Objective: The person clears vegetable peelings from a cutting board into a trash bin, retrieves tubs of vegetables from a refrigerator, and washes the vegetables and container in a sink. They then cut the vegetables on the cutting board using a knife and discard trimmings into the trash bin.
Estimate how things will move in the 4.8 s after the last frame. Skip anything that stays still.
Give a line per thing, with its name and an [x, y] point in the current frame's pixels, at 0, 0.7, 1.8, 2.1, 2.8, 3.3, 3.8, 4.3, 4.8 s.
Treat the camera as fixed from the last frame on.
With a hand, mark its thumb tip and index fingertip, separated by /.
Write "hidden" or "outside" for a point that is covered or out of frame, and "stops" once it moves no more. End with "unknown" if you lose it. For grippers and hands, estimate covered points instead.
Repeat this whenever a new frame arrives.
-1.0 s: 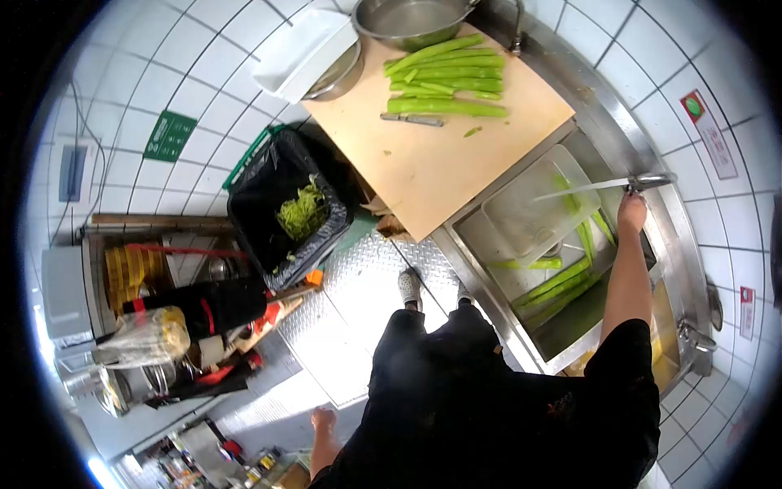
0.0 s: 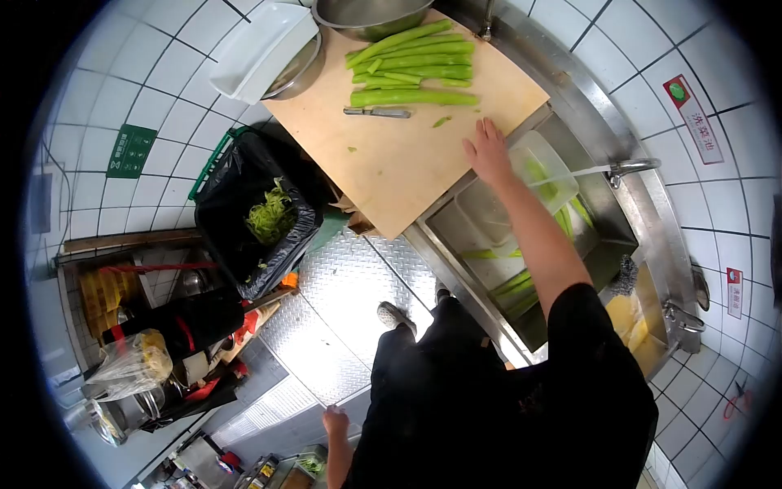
metal vegetable peeler: [376, 112] [376, 112] [376, 112] [376, 112] [374, 110] [375, 131] [535, 252] [524, 255] [421, 184]
left hand: [343, 408]/[335, 406] [332, 396]/[325, 395] [271, 343]/[268, 340] [271, 346]/[268, 344] [276, 367]/[273, 364] [281, 349]/[279, 347] [319, 344]/[312, 339] [329, 378]/[323, 373] [316, 419]/[309, 416]
right hand: [468, 142]/[482, 122] [384, 150]/[403, 127] [244, 230]/[247, 203] [323, 193]/[352, 183] [383, 125]/[391, 107] [384, 146]/[392, 145] [541, 267]/[541, 262] [542, 251]/[538, 248] [445, 213]/[438, 206]

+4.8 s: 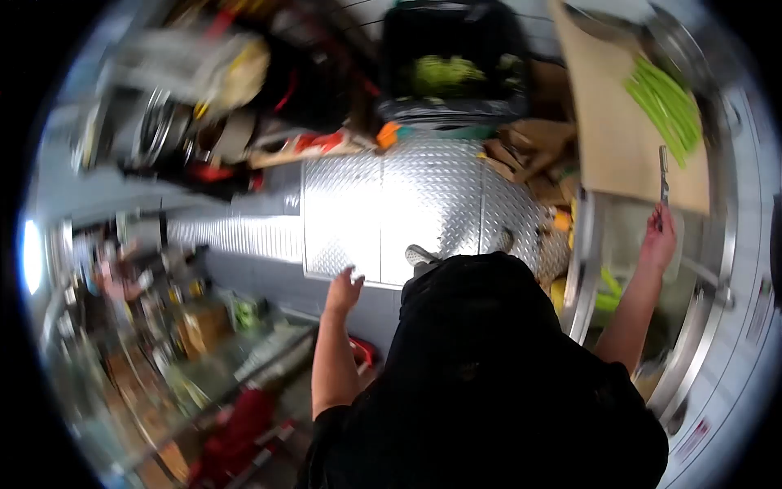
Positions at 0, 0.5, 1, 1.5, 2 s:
metal vegetable peeler: [663, 183] [369, 138] [236, 200] [199, 182] [180, 208]
left hand: [363, 278]/[352, 270] [352, 352]/[348, 350] [361, 343]/[365, 346] [308, 297]/[312, 301] [369, 295]/[376, 303]
right hand: [665, 213]/[661, 205] [402, 138]/[402, 137] [253, 188]/[252, 177] [208, 177]/[208, 173] [185, 208]/[187, 211]

